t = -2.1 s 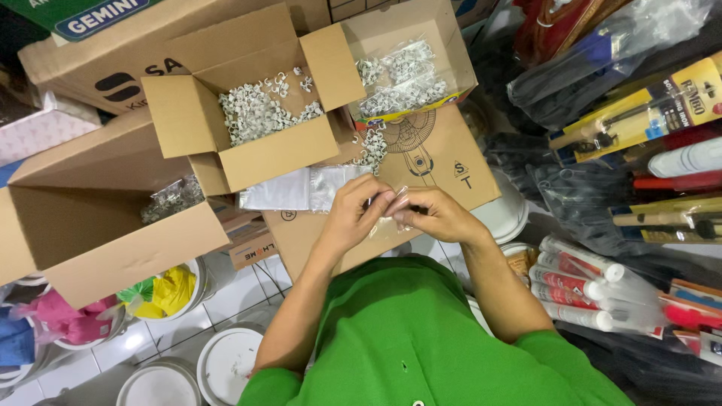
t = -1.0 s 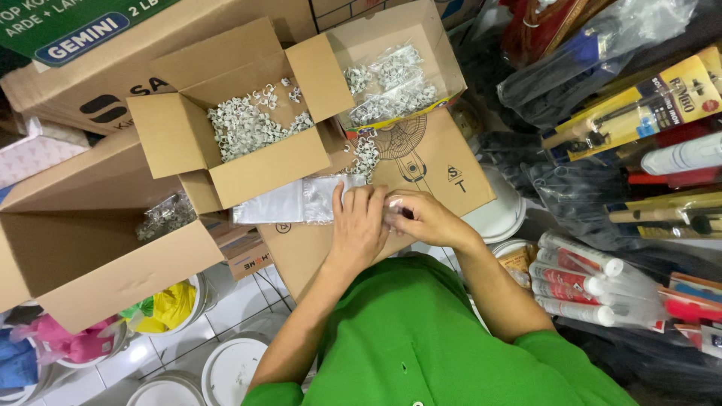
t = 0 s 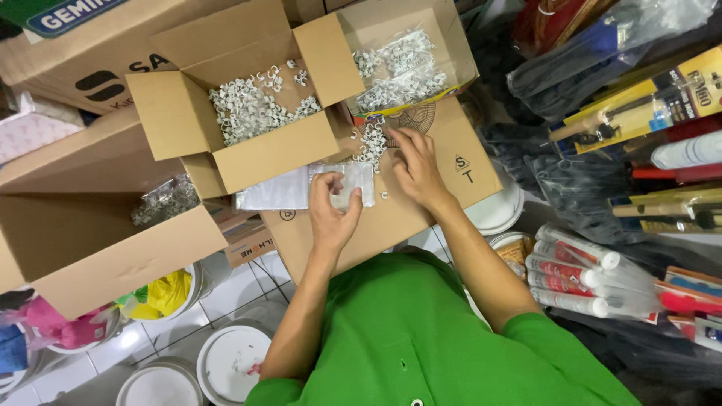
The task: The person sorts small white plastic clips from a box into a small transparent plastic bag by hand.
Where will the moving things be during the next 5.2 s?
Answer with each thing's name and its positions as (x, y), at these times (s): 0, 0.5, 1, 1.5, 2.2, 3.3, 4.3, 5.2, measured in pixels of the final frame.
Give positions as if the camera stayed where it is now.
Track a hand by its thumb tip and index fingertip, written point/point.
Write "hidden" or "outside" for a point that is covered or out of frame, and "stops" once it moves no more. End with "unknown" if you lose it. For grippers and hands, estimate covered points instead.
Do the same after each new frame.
small pile of white plastic clips: (372, 142) (370, 132) (367, 142) (376, 168) (388, 163) (382, 160) stops
left hand: (355, 191)/(340, 178) (355, 188)/(341, 179) (356, 191)/(341, 180) (356, 193)/(341, 179) (362, 196)/(346, 180) (366, 195)/(349, 180) stops
right hand: (399, 162)/(392, 130) (351, 178)/(345, 153) (361, 168)/(364, 134) (381, 181)/(379, 158) (414, 179)/(410, 146) (415, 168)/(416, 149) (375, 190)/(377, 178) (413, 167)/(408, 146)

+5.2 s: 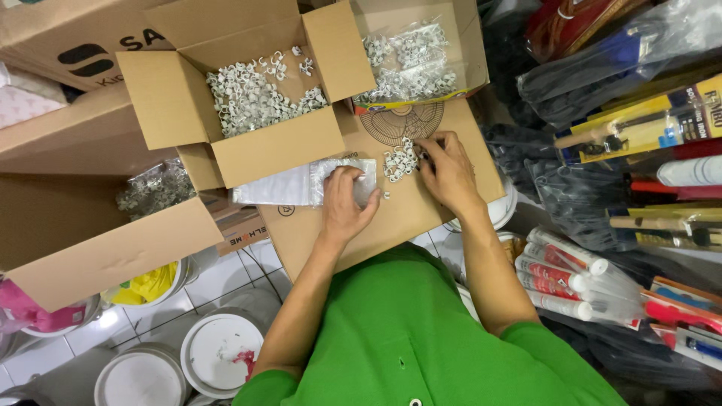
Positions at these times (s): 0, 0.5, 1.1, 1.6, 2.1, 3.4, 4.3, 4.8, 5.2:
small clear plastic bag: (361, 188) (360, 189) (362, 187) (360, 186) (362, 186) (360, 185) (345, 193) (364, 188) (364, 186)
left hand: (377, 192)/(360, 173) (376, 193)/(358, 173) (376, 195)/(360, 170) (376, 191)/(360, 171) (377, 192)/(361, 171) (376, 192)/(356, 169) (350, 191)/(351, 171) (378, 194)/(362, 171) (378, 193)/(360, 169)
right hand: (424, 162)/(421, 140) (430, 161)/(427, 153) (375, 190)/(375, 181) (410, 168)/(406, 158) (410, 173)/(407, 150) (400, 177)/(398, 164) (417, 176)/(416, 164) (399, 193)/(392, 179) (394, 178)/(387, 164)

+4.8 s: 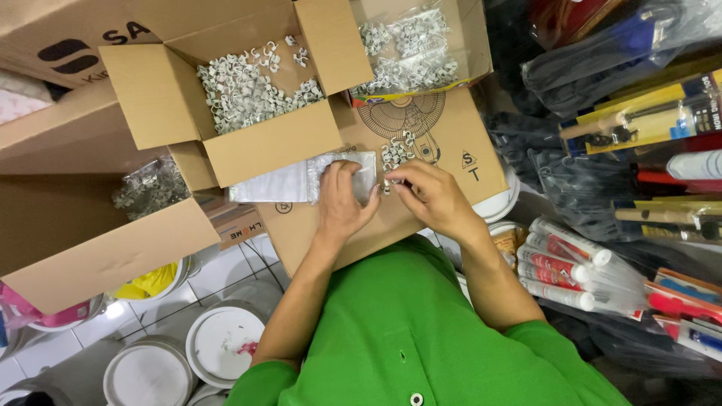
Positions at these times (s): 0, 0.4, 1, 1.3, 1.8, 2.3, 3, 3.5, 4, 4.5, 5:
right hand: (396, 188)/(389, 175) (391, 174)/(383, 159) (413, 144)/(413, 133) (418, 145)/(419, 137) (392, 168)/(384, 153) (418, 152)/(398, 134) (423, 146)/(414, 137) (424, 145)/(418, 136) (382, 181)/(372, 171) (435, 159)/(426, 140) (409, 164)/(406, 150)

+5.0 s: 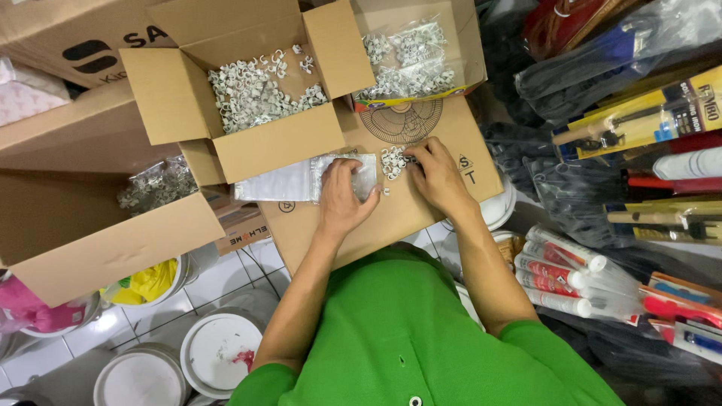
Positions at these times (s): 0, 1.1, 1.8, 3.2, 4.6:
right hand: (410, 167)/(407, 153) (416, 146)/(409, 137) (407, 155)/(403, 145) (388, 163)/(387, 154) (377, 188)/(375, 176)

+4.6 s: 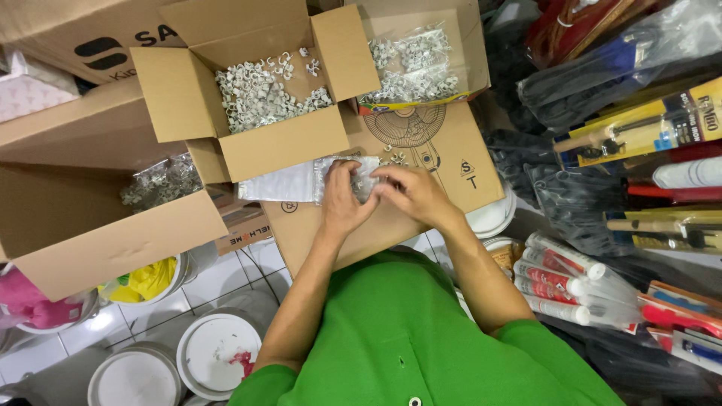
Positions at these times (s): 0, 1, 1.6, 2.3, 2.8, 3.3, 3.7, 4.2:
small clear plastic bag: (364, 183) (387, 197) (385, 191) (395, 187) (398, 172) (393, 178) (408, 159) (437, 93)
left hand: (376, 192)/(356, 164) (375, 185)/(375, 184) (365, 185)/(366, 184) (374, 178)/(373, 176) (383, 181)/(388, 163) (384, 173)/(382, 173) (391, 145)/(394, 148) (429, 102)/(419, 82)
right hand: (379, 188)/(376, 177) (413, 188)/(424, 165) (407, 188)/(422, 161) (418, 183)/(427, 180) (413, 188)/(413, 164) (412, 173)/(412, 170) (425, 143)/(424, 139) (446, 106)/(464, 66)

